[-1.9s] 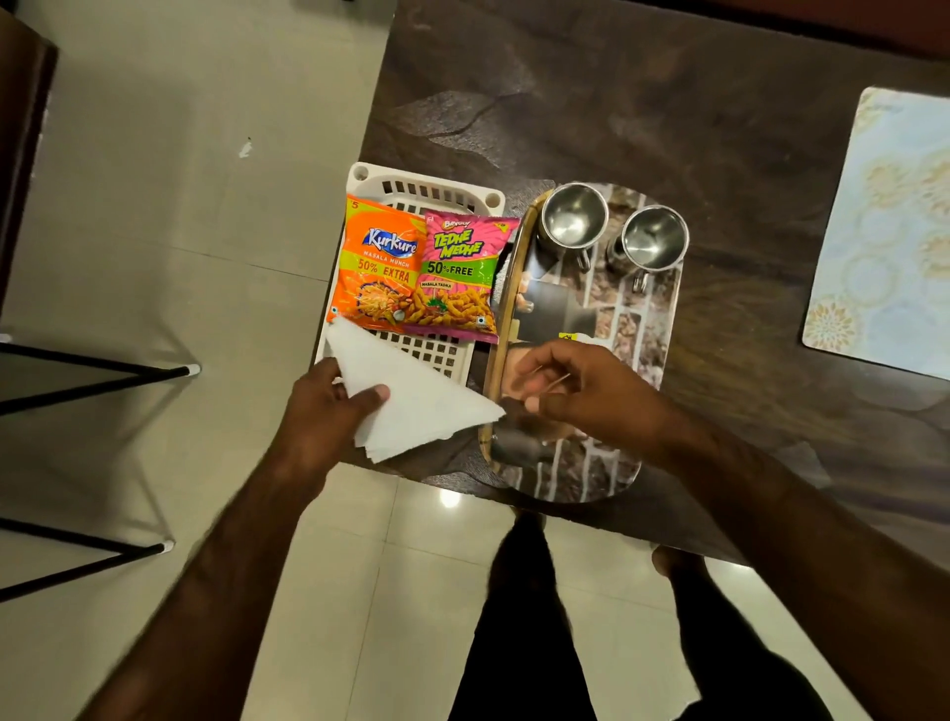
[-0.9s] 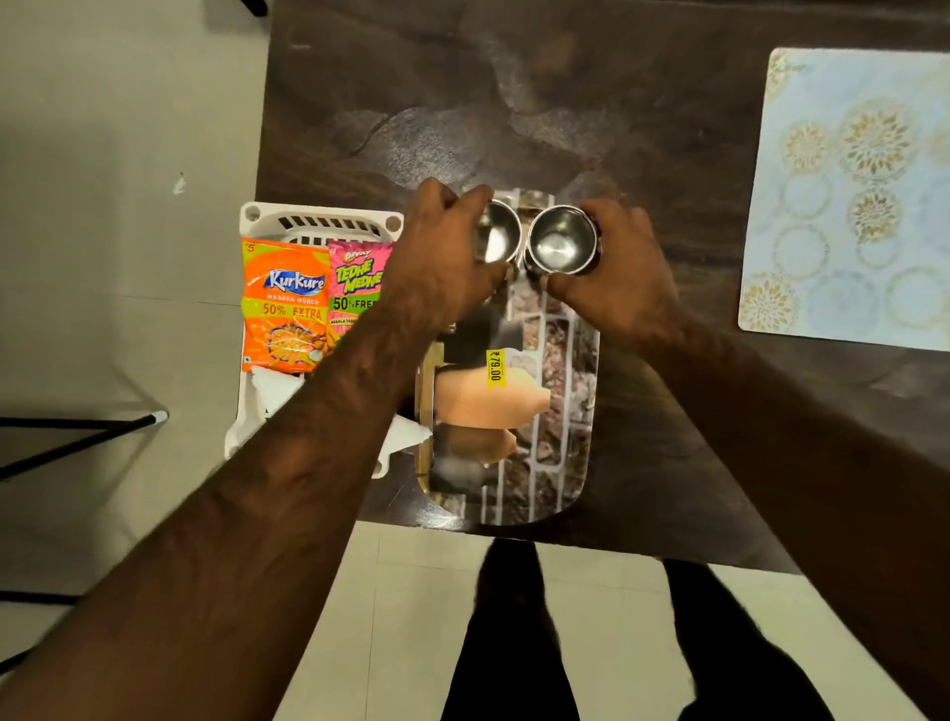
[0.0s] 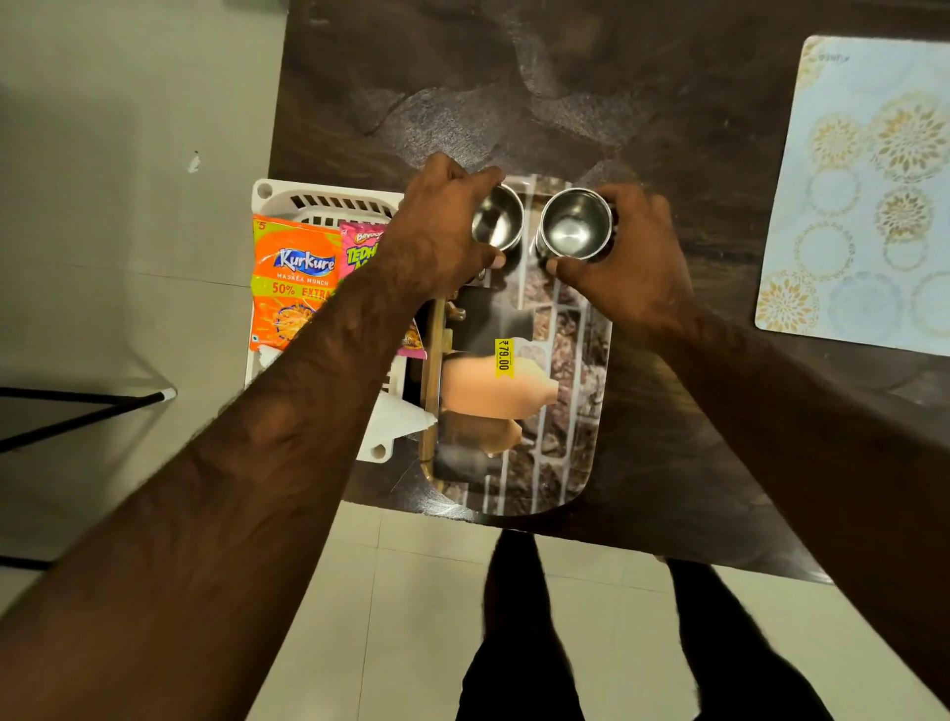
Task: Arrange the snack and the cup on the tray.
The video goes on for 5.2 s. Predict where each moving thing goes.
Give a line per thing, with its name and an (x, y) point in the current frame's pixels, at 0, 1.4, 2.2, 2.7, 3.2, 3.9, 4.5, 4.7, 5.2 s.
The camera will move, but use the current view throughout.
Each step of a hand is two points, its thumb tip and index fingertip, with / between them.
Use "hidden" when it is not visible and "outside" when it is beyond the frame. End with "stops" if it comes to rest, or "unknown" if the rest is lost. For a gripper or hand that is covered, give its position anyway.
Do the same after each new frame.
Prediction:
pink Tedhe Medhe snack packet: (365, 260) (388, 317) (577, 354) (576, 345) stops
orange Kurkure snack packet: (294, 282) (294, 282) (294, 282) (294, 282) (309, 284) (402, 315) (441, 358) (447, 352) (467, 349)
left hand: (501, 261)/(497, 167) (349, 292)/(326, 272) (560, 324)/(541, 313) (388, 288)/(366, 267) (307, 303)/(253, 294) (331, 292)/(295, 283) (421, 270)/(419, 291) (415, 264)/(417, 281) (333, 267)/(338, 286)
right hand: (553, 262)/(597, 192) (402, 334)/(426, 306) (574, 358)/(607, 340) (634, 355)/(640, 337) (462, 360)/(444, 351) (419, 342)/(420, 324) (509, 360)/(489, 367) (520, 359)/(501, 371) (542, 379)/(520, 375)

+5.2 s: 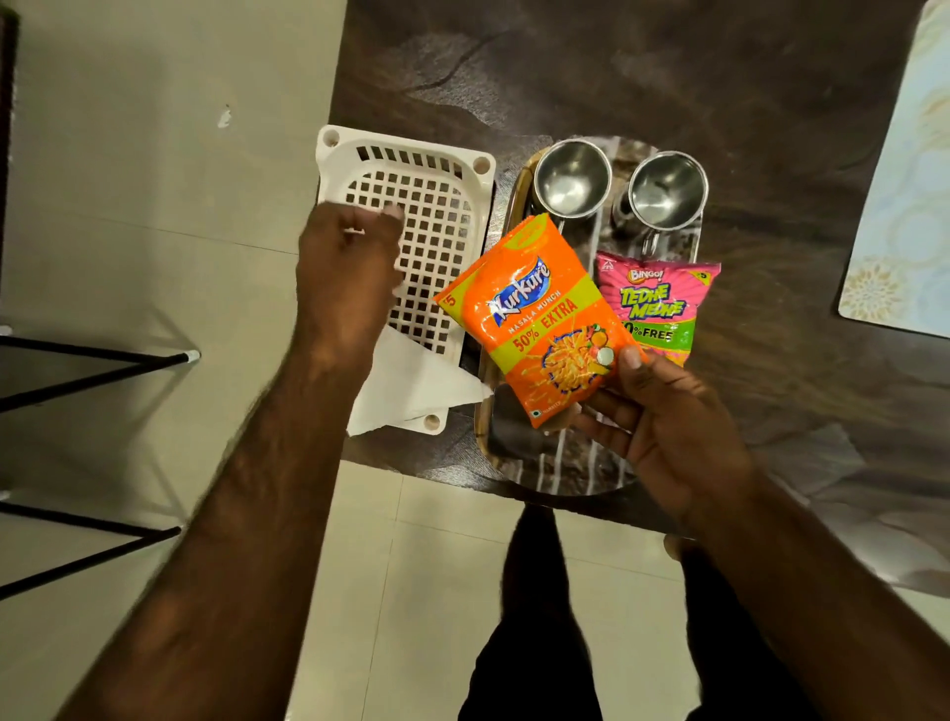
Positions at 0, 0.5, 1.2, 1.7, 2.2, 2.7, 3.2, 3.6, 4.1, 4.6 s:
folded white paper napkins: (405, 381) (405, 381) (405, 381) (397, 379) (400, 392) (547, 454) (572, 467) (574, 449) (554, 453) (554, 453)
left hand: (413, 222)/(412, 244) (512, 317)/(499, 310) (532, 286)/(499, 273) (386, 364)/(398, 323) (403, 380)/(407, 359) (510, 445)/(509, 419) (517, 437)/(482, 410) (519, 418)/(478, 390) (364, 411)/(349, 430) (341, 407)/(332, 447)
right hand: (624, 355)/(597, 350) (564, 396)/(550, 403) (558, 415)/(548, 395) (496, 415)/(484, 407) (501, 403)/(502, 376) (605, 444)/(600, 410) (622, 472)/(634, 449) (626, 454)/(663, 421) (588, 441)/(584, 442) (428, 212)/(416, 164)

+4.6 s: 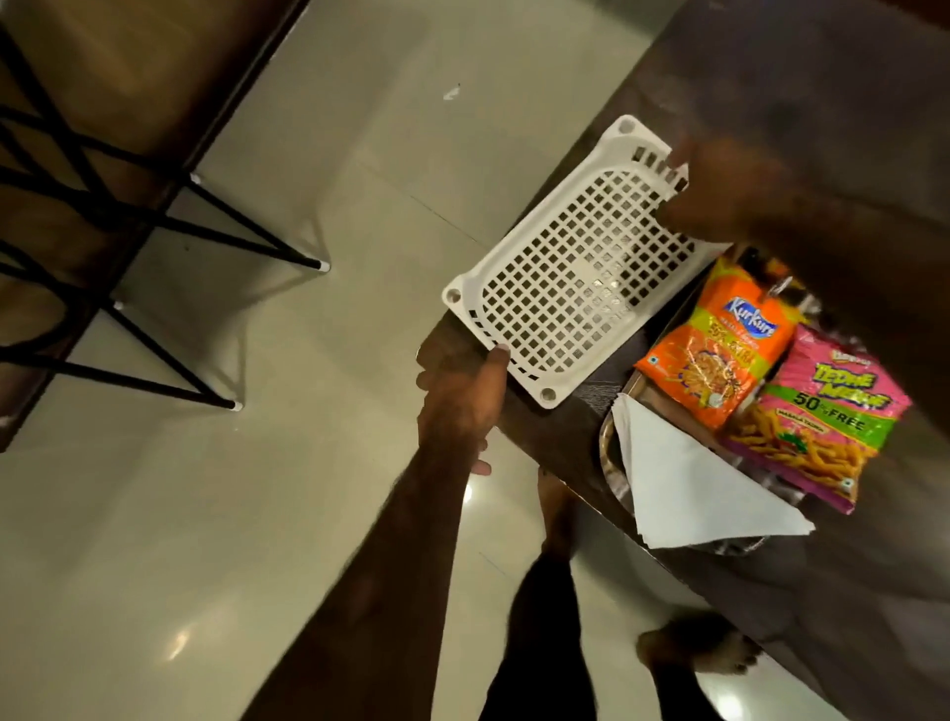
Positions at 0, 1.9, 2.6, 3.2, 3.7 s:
steel cup: (763, 266) (763, 266) outside outside outside
steel cup: (915, 295) (915, 295) outside outside outside
pink Tedhe Medhe snack packet: (821, 416) (821, 416) outside outside outside
orange Kurkure snack packet: (721, 343) (721, 343) outside outside outside
folded white paper napkins: (690, 488) (690, 488) outside outside outside
white plastic basket: (588, 268) (541, 282) stops
printed oval serving tray: (750, 404) (747, 385) outside outside outside
left hand: (505, 345)/(466, 379) (637, 474)/(622, 469) (917, 422)/(907, 440) outside outside
right hand: (664, 216)/(668, 174) (880, 183)/(874, 243) outside outside outside

